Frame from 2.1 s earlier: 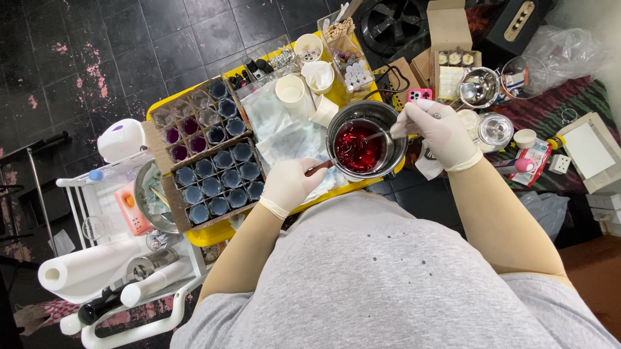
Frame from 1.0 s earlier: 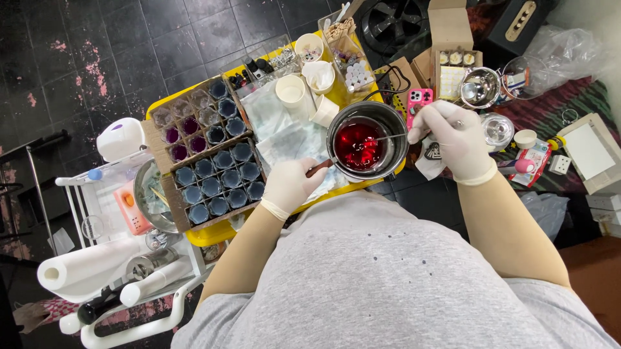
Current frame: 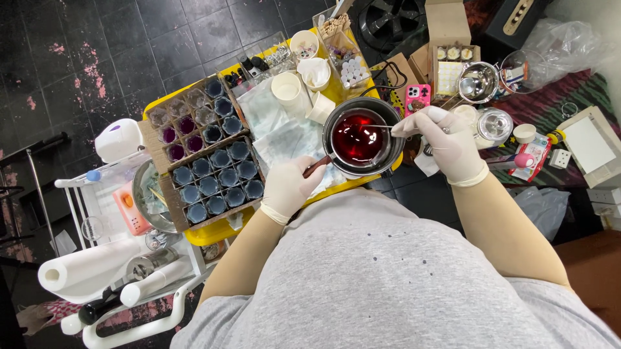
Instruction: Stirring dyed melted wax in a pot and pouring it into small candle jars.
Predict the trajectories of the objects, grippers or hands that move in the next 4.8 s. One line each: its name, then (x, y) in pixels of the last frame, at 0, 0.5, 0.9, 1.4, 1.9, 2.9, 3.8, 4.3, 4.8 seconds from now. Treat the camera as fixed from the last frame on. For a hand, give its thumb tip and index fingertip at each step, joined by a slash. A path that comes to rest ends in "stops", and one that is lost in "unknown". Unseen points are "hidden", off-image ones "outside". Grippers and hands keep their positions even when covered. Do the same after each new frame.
small steel pot with wooden handle: (358, 139) (358, 138) (357, 137) (359, 138) (359, 138) (355, 120) (296, 139) (289, 122) (296, 121)
thin metal stirring rod: (383, 126) (378, 133) (378, 140) (382, 138) (388, 130) (405, 107) (314, 115) (319, 108) (319, 112)
left hand: (322, 167)/(319, 170) (322, 168)/(317, 169) (321, 168)/(318, 170) (322, 169)/(318, 170) (322, 168)/(318, 170) (320, 165)/(317, 164) (292, 175)/(292, 181) (291, 159)/(292, 167) (285, 164)/(284, 171)
right hand: (417, 116)/(406, 129) (422, 113)/(410, 128) (419, 116)/(410, 131) (417, 119)/(410, 134) (426, 111)/(416, 128) (475, 90)/(455, 110) (340, 96)/(334, 109) (357, 88)/(350, 103) (352, 99)/(343, 111)

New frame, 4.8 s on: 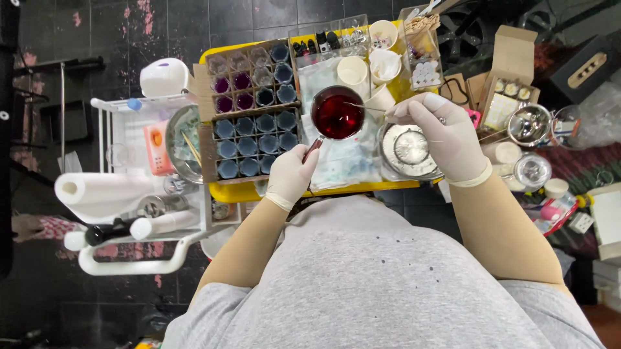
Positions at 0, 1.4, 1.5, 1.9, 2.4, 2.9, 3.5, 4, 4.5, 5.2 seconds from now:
small steel pot with wooden handle: (338, 112) (249, 64) (250, 62) (249, 59) (249, 56) (249, 56) (249, 53) (246, 50) stops
thin metal stirring rod: (375, 109) (275, 72) (275, 70) (278, 67) (278, 66) (279, 64) (282, 64) (279, 62) (278, 62) (272, 54)
left hand: (317, 152)/(311, 158) (237, 102)/(237, 106) (238, 100)/(236, 105) (239, 97)/(236, 102) (240, 94)/(235, 97) (240, 94)/(235, 97) (240, 91)/(235, 95) (237, 89)/(232, 92) (236, 89)/(231, 92) (236, 84)/(233, 89)
right hand: (413, 105)/(399, 114) (297, 65)/(288, 72) (296, 63)/(288, 70) (300, 62)/(291, 68) (301, 61)/(291, 68) (303, 61)/(294, 68) (306, 62)/(296, 70) (303, 59)/(293, 67) (303, 59)/(293, 66) (300, 49)/(291, 57)

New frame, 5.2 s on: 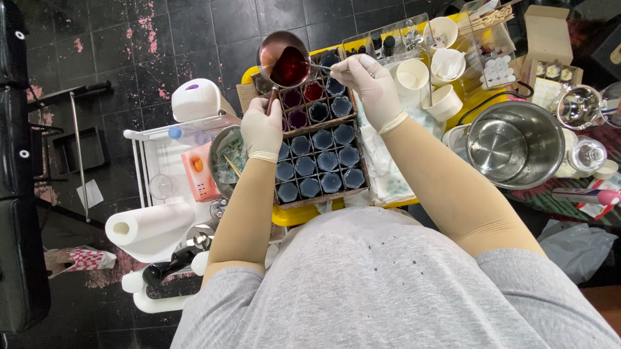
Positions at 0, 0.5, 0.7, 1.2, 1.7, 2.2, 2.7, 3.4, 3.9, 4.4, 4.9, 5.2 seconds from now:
small steel pot with wooden handle: (284, 60) (283, 50) (282, 48) (283, 46) (283, 46) (283, 45) (278, 45) (264, 57) (264, 55) stops
thin metal stirring rod: (321, 67) (314, 57) (314, 58) (319, 60) (320, 61) (319, 61) (315, 59) (301, 67) stops
left hand: (276, 100)/(270, 104) (277, 90)/(271, 94) (277, 89)/(271, 92) (278, 89)/(272, 92) (279, 89)/(272, 91) (278, 88)/(272, 91) (272, 88)/(267, 94) (263, 100)/(256, 105) (264, 98)/(257, 103) stops
right hand: (351, 59)/(340, 68) (342, 50)/(333, 59) (342, 52)/(333, 60) (346, 53)/(336, 60) (347, 54)/(336, 61) (346, 54)/(336, 61) (345, 52)/(335, 61) (330, 59)/(319, 68) stops

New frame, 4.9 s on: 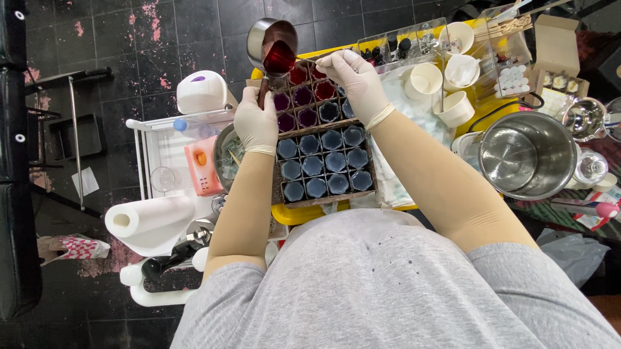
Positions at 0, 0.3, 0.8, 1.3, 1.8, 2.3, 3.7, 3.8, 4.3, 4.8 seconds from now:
small steel pot with wooden handle: (273, 47) (273, 47) (263, 46) (249, 54) (250, 55) (252, 55) (260, 59) (260, 60) (263, 60) (264, 56)
thin metal stirring rod: (309, 60) (309, 60) (300, 59) (286, 61) (286, 64) (286, 66) stops
left hand: (269, 92)/(262, 95) (270, 92)/(262, 95) (261, 93)/(256, 97) (250, 99)/(245, 102) (252, 99)/(246, 102) (253, 100)/(247, 101) (256, 106)/(250, 103) stops
right hand: (335, 57)/(324, 63) (335, 57)/(324, 64) (331, 54)/(321, 61) (315, 54)/(304, 62) (313, 60)/(302, 65) (311, 65)/(299, 68) stops

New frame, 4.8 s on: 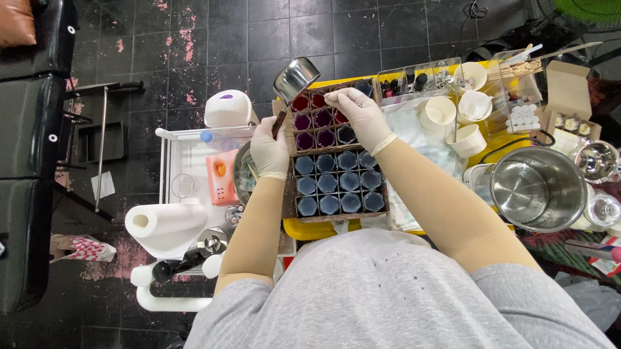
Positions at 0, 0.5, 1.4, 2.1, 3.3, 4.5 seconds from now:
small steel pot with wooden handle: (296, 80) (296, 78) (297, 78) (296, 80) (288, 91) (400, 169)
thin metal stirring rod: (315, 93) (316, 92) (315, 94) (315, 103) (327, 87) (455, 183)
left hand: (284, 125)/(278, 121) (283, 123)/(276, 119) (284, 123)/(278, 120) (285, 125)/(278, 122) (274, 128)/(275, 138) (382, 199)/(374, 203)
right hand: (340, 95)/(331, 97) (340, 94)/(331, 95) (337, 99)/(327, 101) (337, 106)/(327, 109) (376, 91)/(360, 95) (492, 192)/(473, 192)

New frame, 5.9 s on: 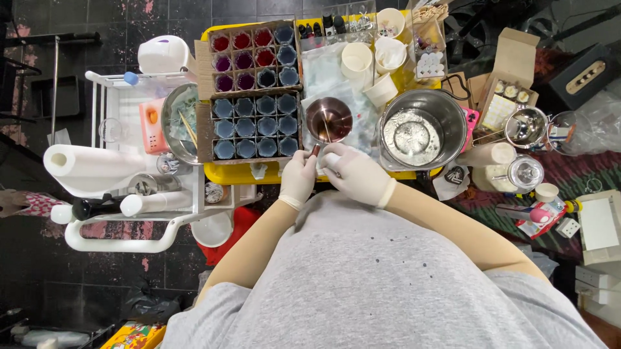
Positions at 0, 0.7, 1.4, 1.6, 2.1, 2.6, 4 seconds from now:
thin metal stirring rod: (327, 133) (326, 122) (288, 125) (284, 126) (286, 129) (323, 122) (323, 122)
left hand: (314, 156)/(312, 158) (307, 158)/(302, 153) (284, 139)/(282, 136) (283, 142)/(282, 137) (281, 144)/(274, 134) (282, 136)/(278, 125) (340, 140)/(340, 131)
right hand: (326, 172)/(326, 168) (321, 157)/(320, 152) (295, 124)/(292, 119) (299, 122)/(294, 118) (310, 128)/(302, 118) (387, 192)/(387, 184) (415, 179)/(421, 182)

